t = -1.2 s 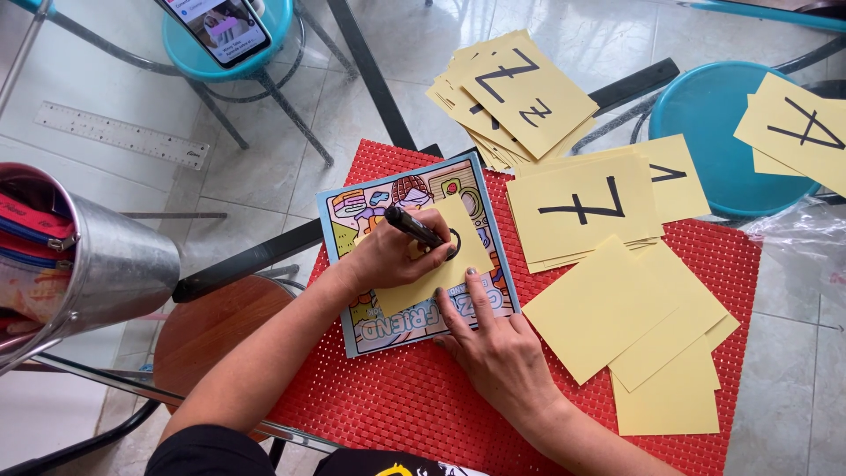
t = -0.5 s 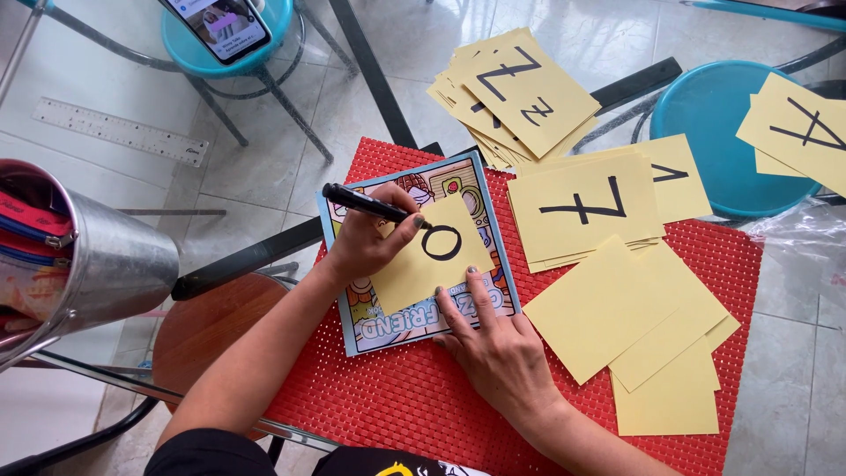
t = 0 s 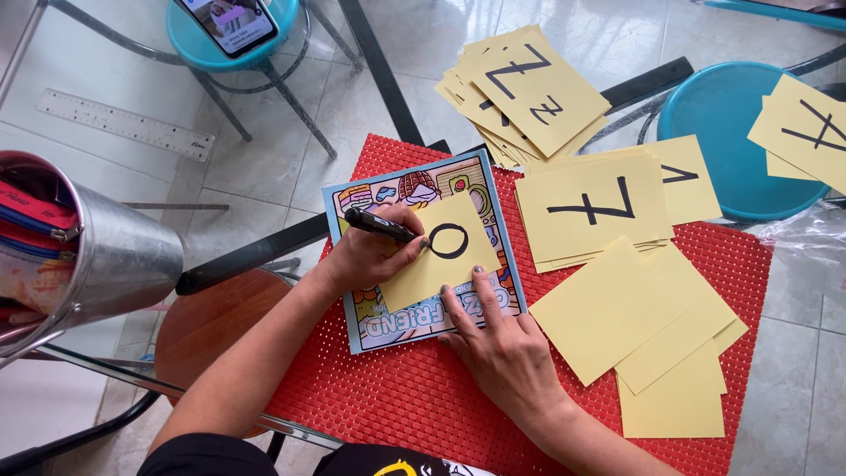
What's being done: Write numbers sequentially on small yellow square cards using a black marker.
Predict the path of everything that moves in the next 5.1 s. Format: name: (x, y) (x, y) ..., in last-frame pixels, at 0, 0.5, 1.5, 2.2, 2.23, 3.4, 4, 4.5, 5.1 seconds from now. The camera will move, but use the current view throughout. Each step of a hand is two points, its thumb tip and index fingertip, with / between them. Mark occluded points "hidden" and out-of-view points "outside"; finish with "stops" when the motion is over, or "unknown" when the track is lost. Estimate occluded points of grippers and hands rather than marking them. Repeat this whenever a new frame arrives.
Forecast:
black marker: (386, 227) (379, 248) (388, 217) (391, 222) (391, 223) (346, 242) (350, 241) (367, 239) (382, 228)
yellow card marked with 8: (435, 253) (434, 252) (433, 253) (434, 253) (434, 253) (430, 252) (438, 261) (435, 267) (560, 206)
left hand: (423, 247)/(419, 239) (412, 271)/(409, 267) (419, 237)/(417, 232) (425, 247)/(423, 239) (426, 245)/(422, 238) (385, 258)/(380, 254) (394, 250)/(391, 241) (405, 239)/(413, 235) (417, 226)/(426, 223)
right hand: (447, 330)/(447, 284) (446, 330)/(448, 284) (448, 329)/(447, 285) (448, 329)/(448, 285) (447, 329)/(447, 284) (448, 328)/(447, 283) (459, 315)/(485, 270) (513, 278)/(531, 279) (626, 235)/(636, 239)

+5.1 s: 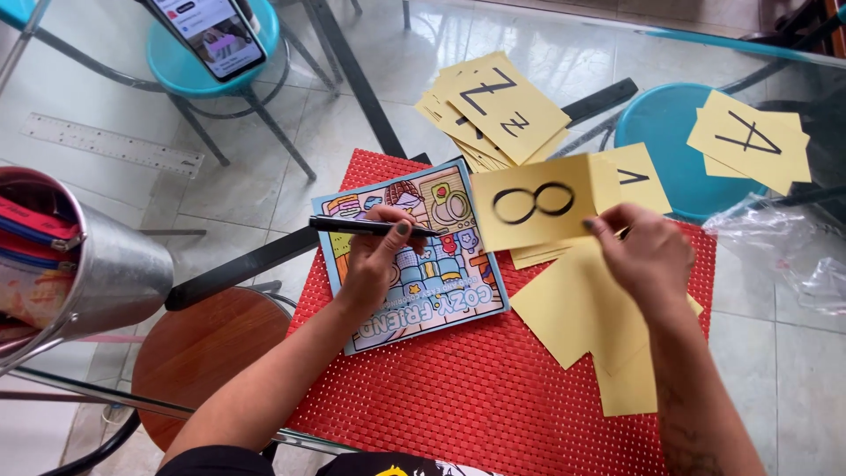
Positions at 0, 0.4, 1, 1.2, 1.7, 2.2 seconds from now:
black marker: (373, 227) (370, 231) (304, 208) (302, 204) (364, 201) (399, 206)
yellow card marked with 8: (534, 202) (551, 196) stops
blank yellow card: (578, 299) (572, 297) (454, 269) (428, 257) (426, 256) (415, 253)
left hand: (406, 224)/(413, 222) (410, 234)/(410, 231) (333, 194)/(346, 193) (340, 189)/(348, 189) (408, 204)/(405, 201) (435, 224)/(431, 217)
right hand: (592, 228)/(601, 231) (563, 294)/(619, 250) (502, 244)/(529, 206) (457, 232)/(476, 199) (446, 253)/(463, 216) (422, 323)/(440, 272)

